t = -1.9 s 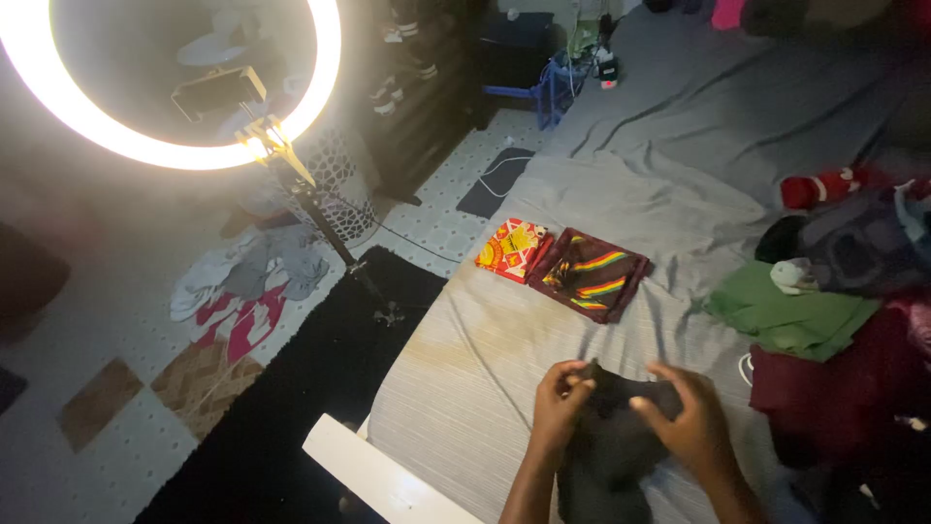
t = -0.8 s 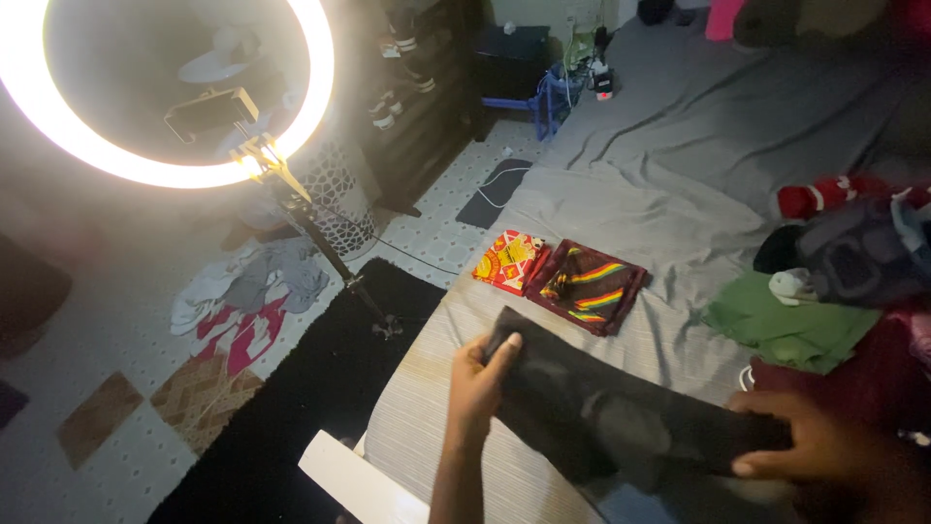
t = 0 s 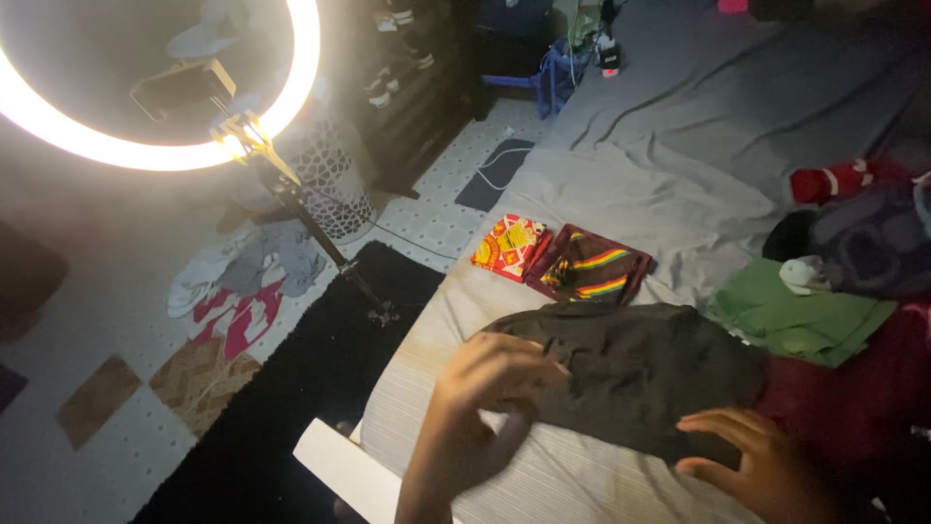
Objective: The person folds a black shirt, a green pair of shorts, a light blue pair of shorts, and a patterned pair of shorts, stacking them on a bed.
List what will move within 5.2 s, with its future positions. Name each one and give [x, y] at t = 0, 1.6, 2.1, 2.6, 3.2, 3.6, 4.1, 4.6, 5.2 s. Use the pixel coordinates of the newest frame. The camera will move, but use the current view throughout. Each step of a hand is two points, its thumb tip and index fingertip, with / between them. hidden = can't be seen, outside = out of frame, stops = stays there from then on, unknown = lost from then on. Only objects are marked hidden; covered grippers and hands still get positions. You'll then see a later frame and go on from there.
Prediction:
black shirt: [633, 371] [622, 378] [622, 378] [622, 378] [619, 370] [612, 371] [606, 418] [603, 421] [591, 419]

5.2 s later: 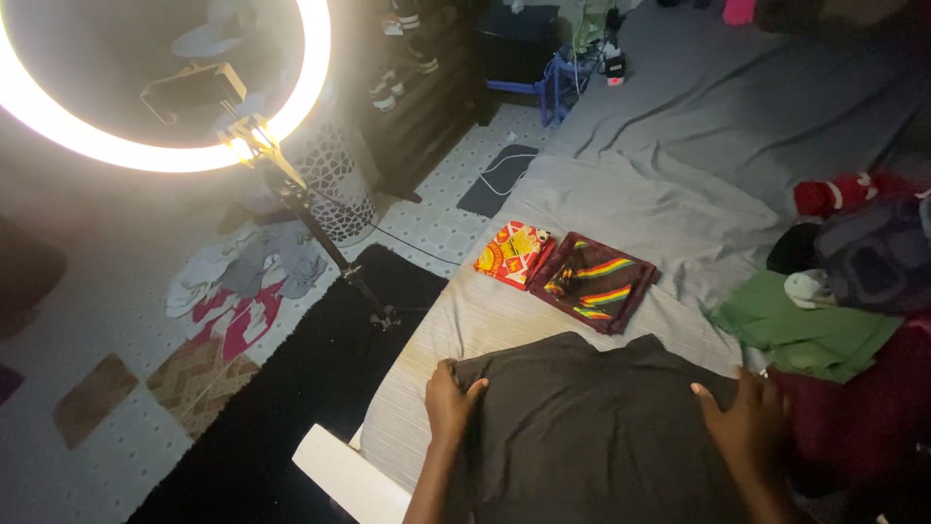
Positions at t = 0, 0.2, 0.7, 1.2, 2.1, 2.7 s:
black shirt: [596, 434] [598, 433] [589, 431] [584, 421] [594, 343] [611, 337]
left hand: [488, 382]/[454, 361] [482, 380]/[458, 375] [480, 372]/[470, 369] [491, 371]/[479, 370] [486, 276]/[443, 257] [514, 389]/[511, 358]
right hand: [695, 387]/[742, 369] [691, 388]/[744, 375] [686, 389]/[708, 385] [683, 381]/[689, 368] [699, 289]/[727, 251] [678, 435]/[688, 391]

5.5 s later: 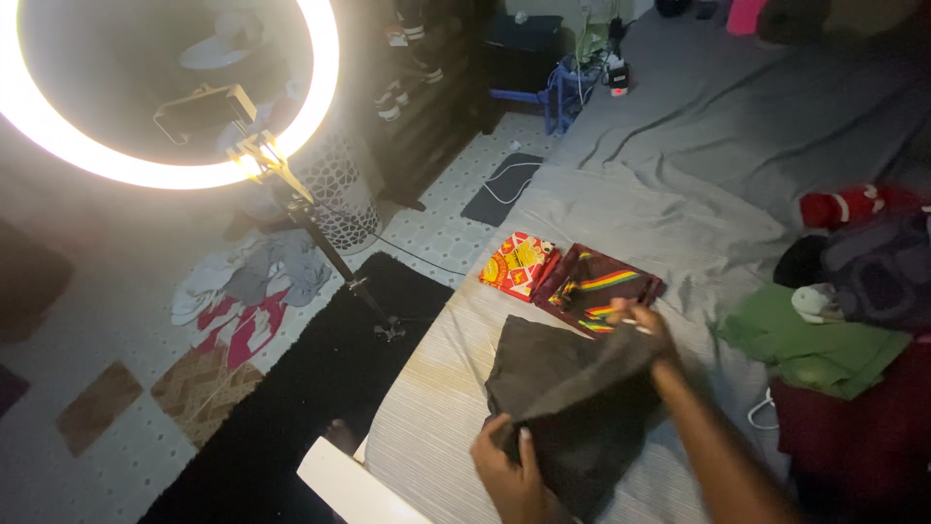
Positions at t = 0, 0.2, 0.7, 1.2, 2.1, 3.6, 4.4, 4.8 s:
black shirt: [575, 408] [572, 408] [573, 412] [570, 411] [615, 398] [609, 422] [622, 422] [625, 424]
left hand: [527, 432]/[510, 423] [520, 429]/[487, 420] [516, 442]/[506, 435] [513, 448]/[511, 440] [503, 432]/[502, 417] [533, 385]/[526, 352] [563, 389]/[549, 355] [563, 388]/[549, 354]
right hand: [611, 307]/[606, 320] [576, 319]/[572, 327] [554, 344]/[564, 312] [532, 339]/[536, 316] [702, 377]/[699, 361] [641, 417]/[676, 378] [665, 383]/[702, 353] [714, 474]/[728, 433]

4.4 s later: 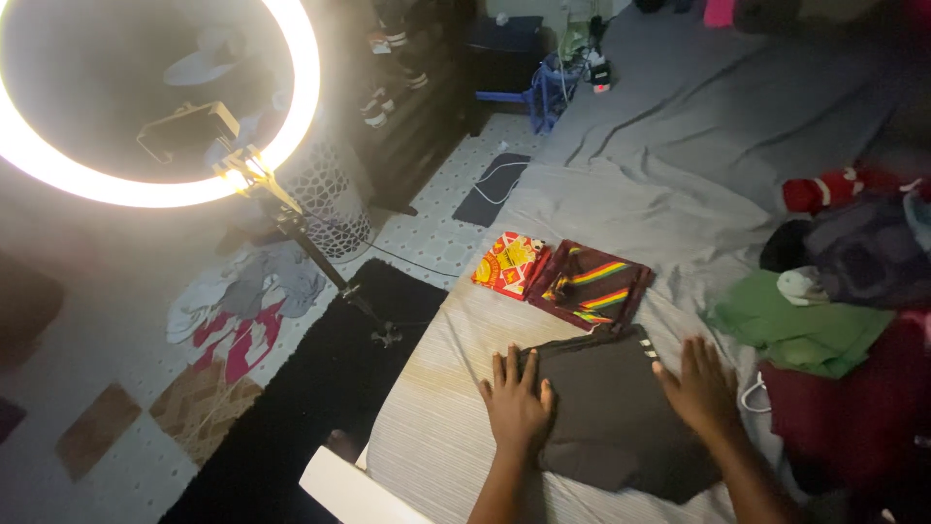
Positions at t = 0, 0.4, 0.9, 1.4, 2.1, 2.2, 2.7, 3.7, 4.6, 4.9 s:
black shirt: [607, 412] [608, 414] [588, 412] [586, 408] [574, 399] [572, 400] [573, 395] [572, 400] [573, 400] [585, 405]
left hand: [546, 384]/[531, 351] [546, 382]/[532, 349] [619, 461]/[635, 401] [679, 500]/[697, 455] [621, 432]/[594, 377] [614, 422]/[587, 371] [631, 437]/[640, 399] [644, 456]/[599, 397] [637, 413]/[607, 378] [626, 424]/[618, 386]
right hand: [648, 371]/[683, 339] [699, 457]/[712, 416] [744, 457]/[734, 427] [741, 456]/[730, 427] [743, 457]/[731, 427] [743, 457]/[732, 427] [743, 455]/[733, 426] [599, 405]/[590, 375] [649, 416]/[676, 386] [658, 421]/[670, 414]

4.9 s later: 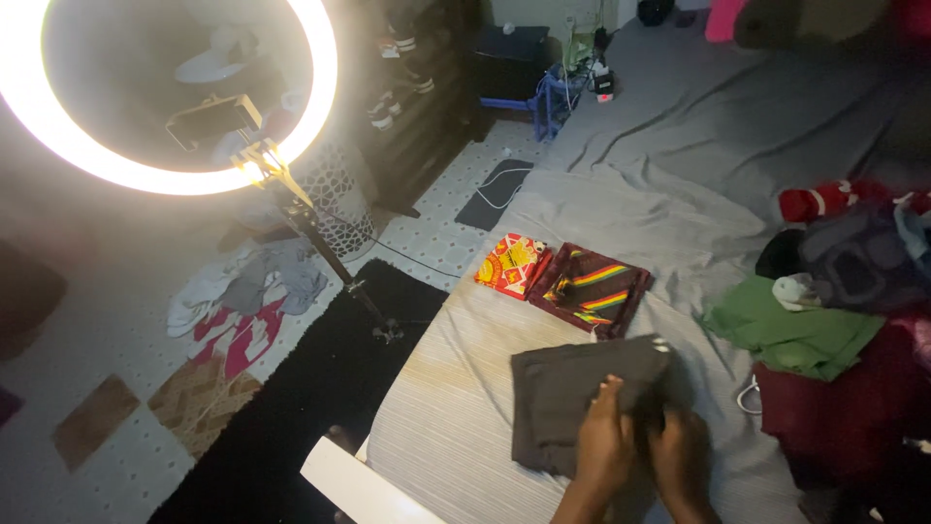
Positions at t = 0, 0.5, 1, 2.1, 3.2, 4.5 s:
black shirt: [582, 400] [592, 410] [568, 396] [567, 400] [610, 406] [591, 288]
left hand: [622, 418]/[615, 381] [603, 436]/[593, 399] [563, 411]/[576, 415] [610, 477]/[589, 413] [566, 409]/[602, 408] [614, 500]/[590, 460]
right hand: [652, 418]/[664, 412] [623, 407]/[615, 418] [576, 445]/[579, 413] [621, 458]/[617, 426] [668, 428]/[622, 410] [589, 302]/[575, 307]

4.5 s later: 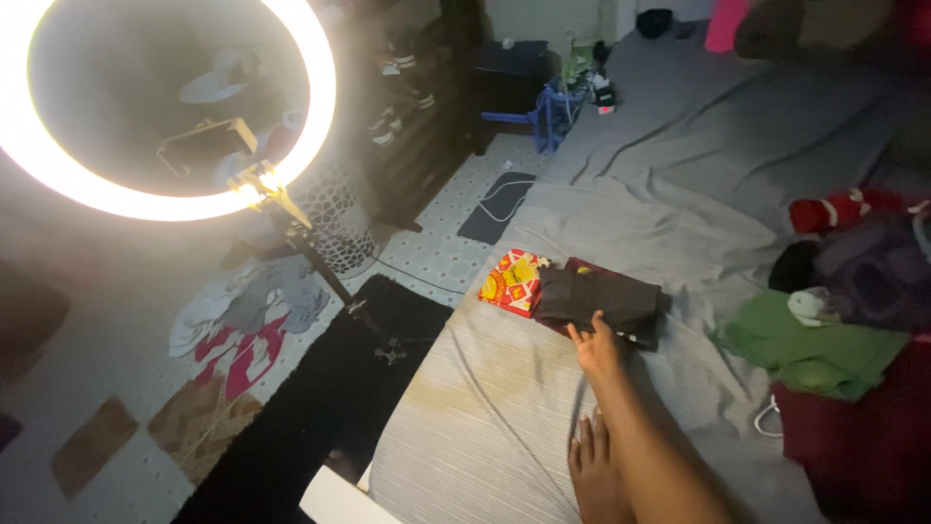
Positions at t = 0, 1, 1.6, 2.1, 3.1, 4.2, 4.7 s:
green shorts: [810, 346] [739, 389] [663, 468] [624, 470] [681, 449] [632, 459] [639, 442]
left hand: [632, 523]/[605, 481] [635, 465]/[613, 425] [601, 438]/[596, 430] [591, 407]/[586, 400] [658, 436]/[632, 376] [539, 437]/[525, 448] [543, 447]/[526, 459]
right hand: [599, 315]/[585, 320] [730, 427]/[739, 425] [690, 464]/[679, 462] [649, 420]/[650, 395] [675, 369]/[673, 357] [588, 353]/[588, 325] [674, 429]/[706, 384]

